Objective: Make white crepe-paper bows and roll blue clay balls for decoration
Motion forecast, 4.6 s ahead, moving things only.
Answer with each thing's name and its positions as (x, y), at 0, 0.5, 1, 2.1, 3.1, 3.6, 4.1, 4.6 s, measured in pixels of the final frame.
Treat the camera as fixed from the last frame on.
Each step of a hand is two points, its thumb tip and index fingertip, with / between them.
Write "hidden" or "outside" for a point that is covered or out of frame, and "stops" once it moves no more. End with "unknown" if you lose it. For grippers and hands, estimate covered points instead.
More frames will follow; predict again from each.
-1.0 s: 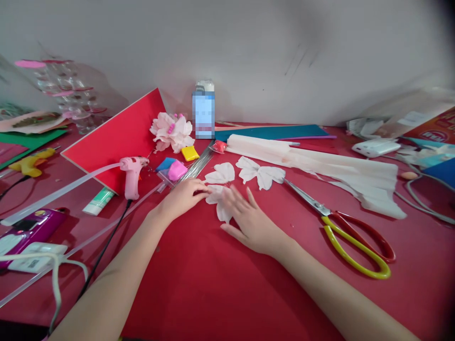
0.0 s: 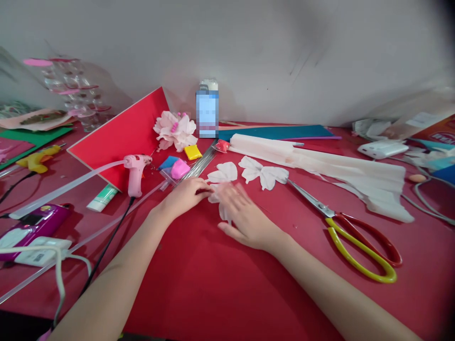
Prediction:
white crepe-paper bow wings: (223, 202) (218, 198) (221, 193) (226, 198) (226, 199) (230, 201) (232, 203) (233, 204)
thin metal wire: (243, 195) (243, 195) (243, 195) (243, 195) (266, 205) (247, 208) (244, 212) (242, 210)
left hand: (210, 192)/(215, 192) (200, 189)/(213, 193) (201, 190)/(213, 192) (230, 224)/(229, 215) (225, 212)/(225, 213) (226, 209)/(226, 214) (226, 210)/(228, 212) (229, 207)/(227, 211)
right hand: (219, 223)/(215, 188) (212, 230)/(207, 194) (212, 224)/(209, 192) (282, 209)/(277, 212) (279, 207)/(276, 214) (272, 206)/(268, 211) (253, 211)/(245, 211) (254, 207)/(244, 208)

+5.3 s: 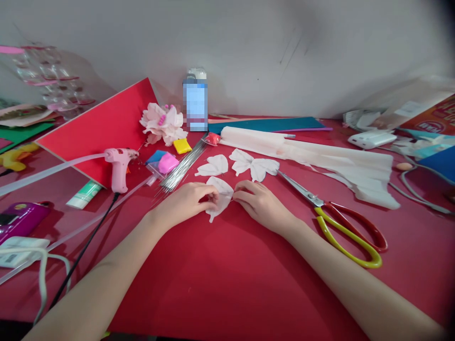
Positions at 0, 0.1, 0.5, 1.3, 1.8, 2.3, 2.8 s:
left hand: (217, 204)/(218, 204) (217, 204)/(218, 203) (216, 205)/(217, 202) (212, 205)/(223, 204) (208, 204)/(225, 204) stops

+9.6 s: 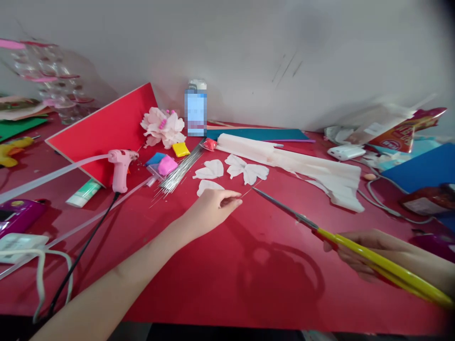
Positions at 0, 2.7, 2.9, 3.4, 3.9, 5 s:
white crepe-paper bow wings: (208, 187) (208, 187) (208, 187) (208, 187) (208, 187) (215, 203)
thin metal wire: (243, 195) (228, 185) (229, 187) (235, 196) (231, 201) (220, 207)
left hand: (239, 202)/(242, 196) (223, 185)/(227, 185) (225, 186)/(228, 184) (234, 197)/(235, 205) (204, 215)/(214, 212) (207, 210)/(213, 213)

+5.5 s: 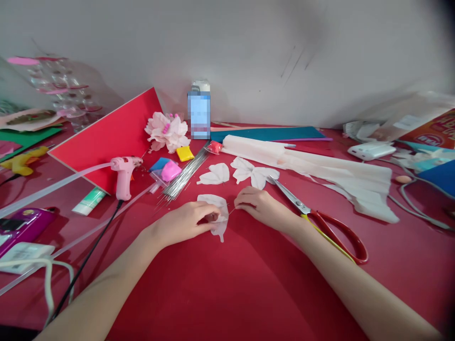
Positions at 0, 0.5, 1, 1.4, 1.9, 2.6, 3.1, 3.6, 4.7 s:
thin metal wire: (227, 215) (225, 215) (226, 215) (223, 211) (222, 211) (222, 209) stops
right hand: (240, 204)/(234, 212) (237, 206)/(233, 213) (238, 205)/(235, 213) (232, 199)/(229, 209) (231, 200)/(229, 209) (230, 198)/(227, 204) (231, 200)/(225, 201) (236, 210)/(225, 202) (239, 211)/(224, 199)

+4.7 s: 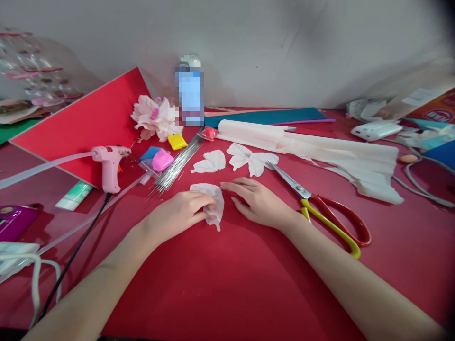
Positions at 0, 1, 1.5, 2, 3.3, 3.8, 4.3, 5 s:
pink hot glue gun: (110, 162) (110, 162) (110, 162) (110, 162) (110, 162) (99, 155) (129, 181) (168, 216)
left hand: (212, 213)/(215, 211) (211, 204)/(216, 204) (203, 193)/(201, 199) (197, 192)/(197, 196) unknown
right hand: (236, 198)/(219, 186) (233, 202)/(218, 200) (233, 201)/(217, 195) (233, 200)/(215, 188) (233, 201)/(217, 197) stops

